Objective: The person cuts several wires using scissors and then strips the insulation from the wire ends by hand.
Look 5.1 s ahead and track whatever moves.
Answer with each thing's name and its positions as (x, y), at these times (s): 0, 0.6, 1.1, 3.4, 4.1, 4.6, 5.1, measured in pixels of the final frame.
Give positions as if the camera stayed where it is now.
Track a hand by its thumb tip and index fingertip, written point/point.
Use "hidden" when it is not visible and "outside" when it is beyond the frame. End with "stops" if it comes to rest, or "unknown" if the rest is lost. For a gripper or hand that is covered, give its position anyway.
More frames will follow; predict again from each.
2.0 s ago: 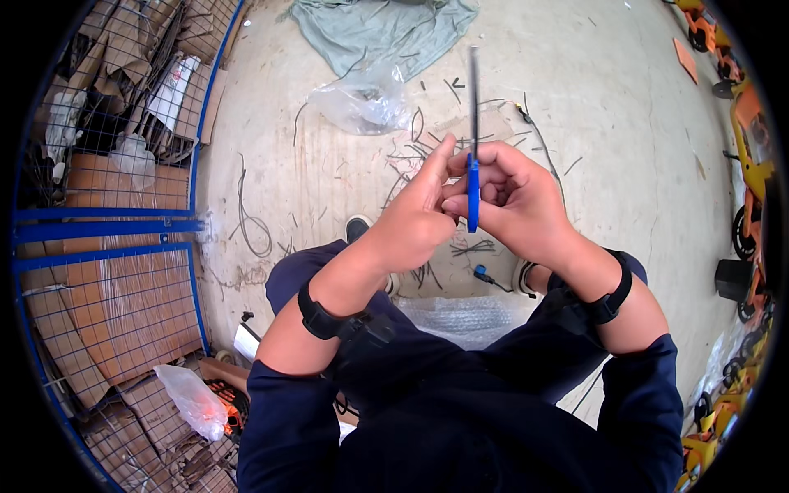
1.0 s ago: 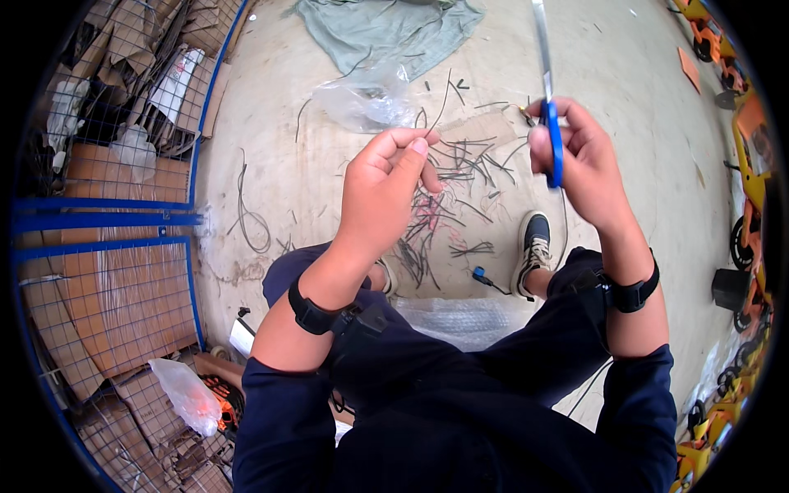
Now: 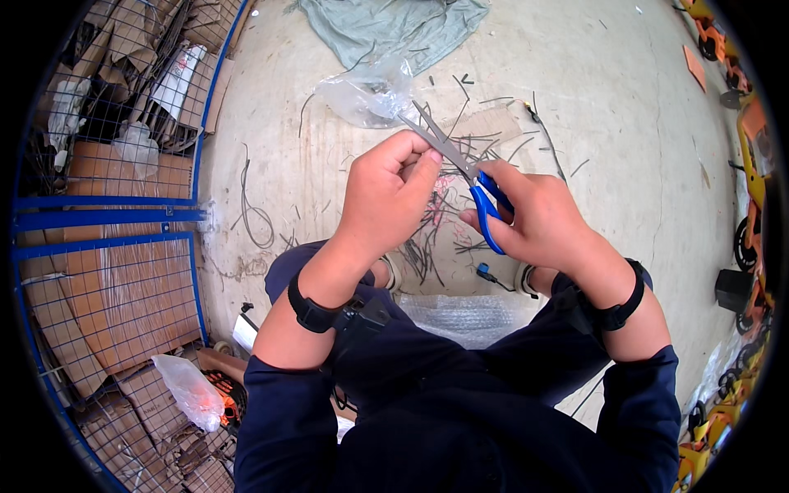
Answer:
blue-handled scissors: (470, 175) (470, 188) (475, 195) (483, 191) (512, 126) (499, 185) (505, 202)
short thin black wire: (451, 131) (452, 136) (449, 135) (442, 126) (420, 118) (418, 122) (395, 116)
left hand: (435, 155)/(442, 156) (430, 163)/(437, 164) (429, 163)/(436, 162) (413, 161)/(428, 142) (416, 143)/(425, 137) (410, 149)/(427, 155) (390, 145)/(409, 148)
right hand: (474, 215)/(490, 187) (469, 225)/(490, 206) (468, 234)/(482, 224) (473, 238)/(486, 215) (498, 175)/(492, 143) (500, 194)/(508, 189) (493, 203)/(501, 198)

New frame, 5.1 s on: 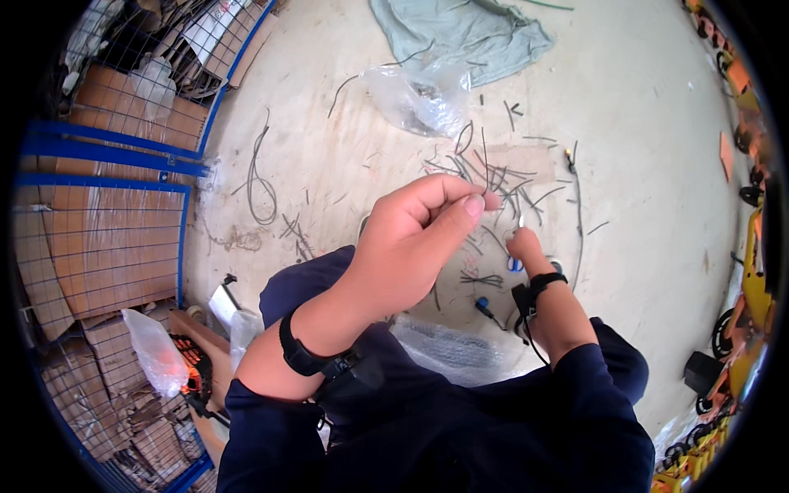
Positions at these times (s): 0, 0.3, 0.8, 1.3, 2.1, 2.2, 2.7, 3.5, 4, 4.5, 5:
blue-handled scissors: (518, 240) (528, 299) stops
short thin black wire: (486, 166) (509, 162) (553, 207) (523, 217) (525, 226) (524, 227) (524, 230) (528, 204) (531, 182) (535, 202) (530, 212)
left hand: (475, 201)/(488, 206) (488, 202)/(501, 193) (529, 235)/(528, 232) (514, 238)/(507, 240) (512, 249)/(504, 255) (511, 252)/(502, 258) (507, 255)/(501, 259) (510, 246)/(507, 250) (529, 214)/(539, 215) (534, 227)/(549, 228) (531, 241)/(534, 235)
right hand: (507, 239)/(516, 236) (552, 168)/(550, 140) (545, 236)/(550, 228) (532, 240)/(541, 246) (529, 256)/(532, 249) (528, 258)/(532, 255) (526, 259)/(540, 266) (572, 219)/(576, 220) (540, 243)/(529, 210) (532, 263)/(517, 254) (533, 264)/(537, 269)

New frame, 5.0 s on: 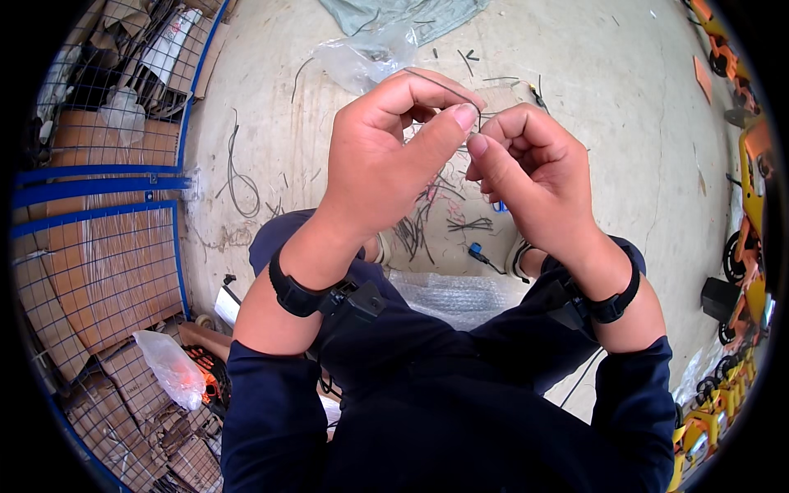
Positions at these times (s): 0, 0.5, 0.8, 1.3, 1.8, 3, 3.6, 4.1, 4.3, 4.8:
short thin black wire: (454, 92) (451, 94) (451, 93) (451, 95) (449, 95) (454, 110) (453, 114) stops
right hand: (475, 145)/(483, 153) (472, 149)/(477, 154) (475, 145)/(471, 155) (475, 141)/(471, 156) (474, 141)/(472, 154) (490, 131)/(486, 132) (489, 137)/(487, 132) stops

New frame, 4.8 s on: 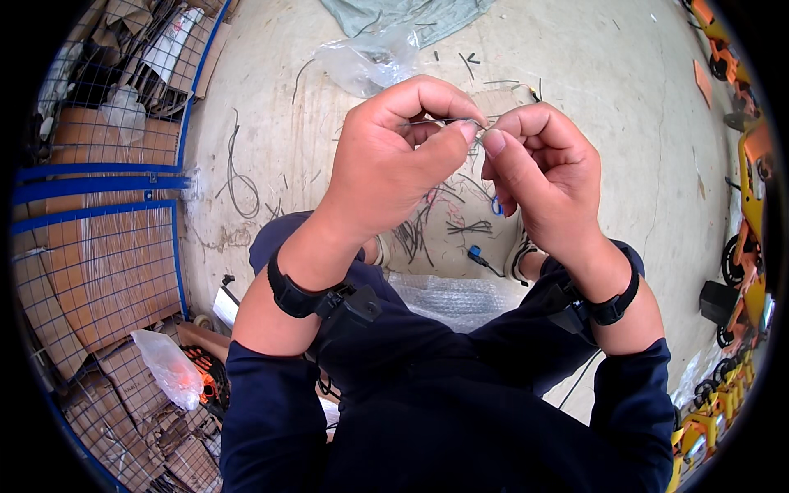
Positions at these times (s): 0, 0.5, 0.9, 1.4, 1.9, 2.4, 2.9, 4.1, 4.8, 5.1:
short thin black wire: (454, 121) (451, 127) (455, 132) (465, 128) (481, 154) (558, 112) (494, 122) (473, 148) (490, 146) (491, 157)
left hand: (463, 130)/(472, 122) (461, 137)/(459, 130) (448, 137)/(452, 129) (463, 137)/(462, 129) (456, 147)/(457, 155) (361, 87)/(372, 89) (480, 117)/(488, 108) (454, 164)/(459, 168) (471, 157)/(481, 154) (472, 163)/(486, 167)
right hand: (490, 142)/(490, 140) (489, 146)/(491, 145) (490, 141)/(491, 142) (486, 144)/(487, 146) (496, 168)/(484, 173) (569, 123)/(550, 136) (511, 128)/(495, 141) (501, 148)/(496, 140) (506, 137)/(503, 140) (509, 145)/(505, 144)

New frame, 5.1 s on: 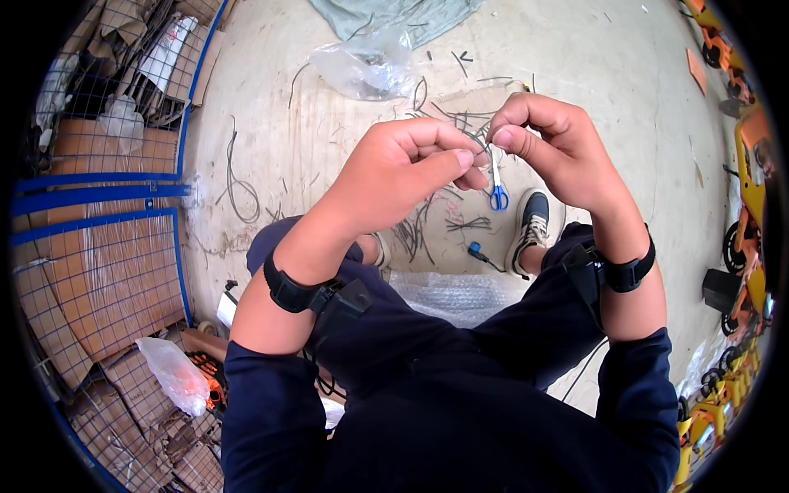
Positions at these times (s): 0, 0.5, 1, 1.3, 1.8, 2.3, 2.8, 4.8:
short thin black wire: (482, 149) (483, 157) (480, 161) (481, 153) (472, 152) (461, 155) (463, 154) (467, 150)
left hand: (464, 156)/(478, 159) (468, 167)/(479, 168) (468, 173)/(473, 173) (469, 164)/(473, 162) (466, 165)/(469, 158) (464, 162)/(463, 160) stops
right hand: (498, 137)/(495, 136) (496, 144)/(491, 141) (489, 154)/(489, 152) (492, 144)/(493, 149) (486, 143)/(490, 153) (484, 142)/(487, 153) (486, 135)/(488, 152) (485, 144)/(487, 159)

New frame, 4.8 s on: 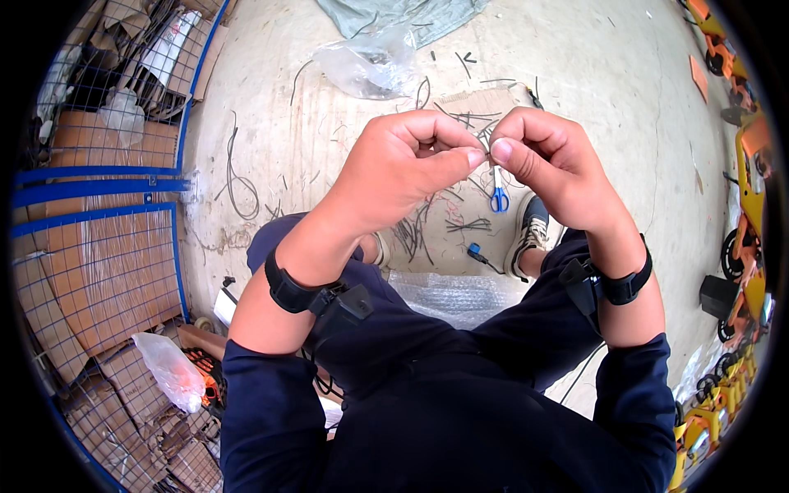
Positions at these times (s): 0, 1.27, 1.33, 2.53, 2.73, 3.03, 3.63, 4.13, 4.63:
short thin black wire: (475, 152) (479, 145) (479, 144) (486, 139) (486, 143) (486, 143) (459, 141) (477, 142) (467, 140)
left hand: (474, 159)/(474, 155) (461, 147)/(474, 140) (464, 148)/(475, 141) (471, 153)/(473, 145) (473, 155)/(475, 147) (471, 155)/(478, 144) (470, 144)/(471, 138) (468, 151)/(472, 147) (473, 147)/(477, 140)

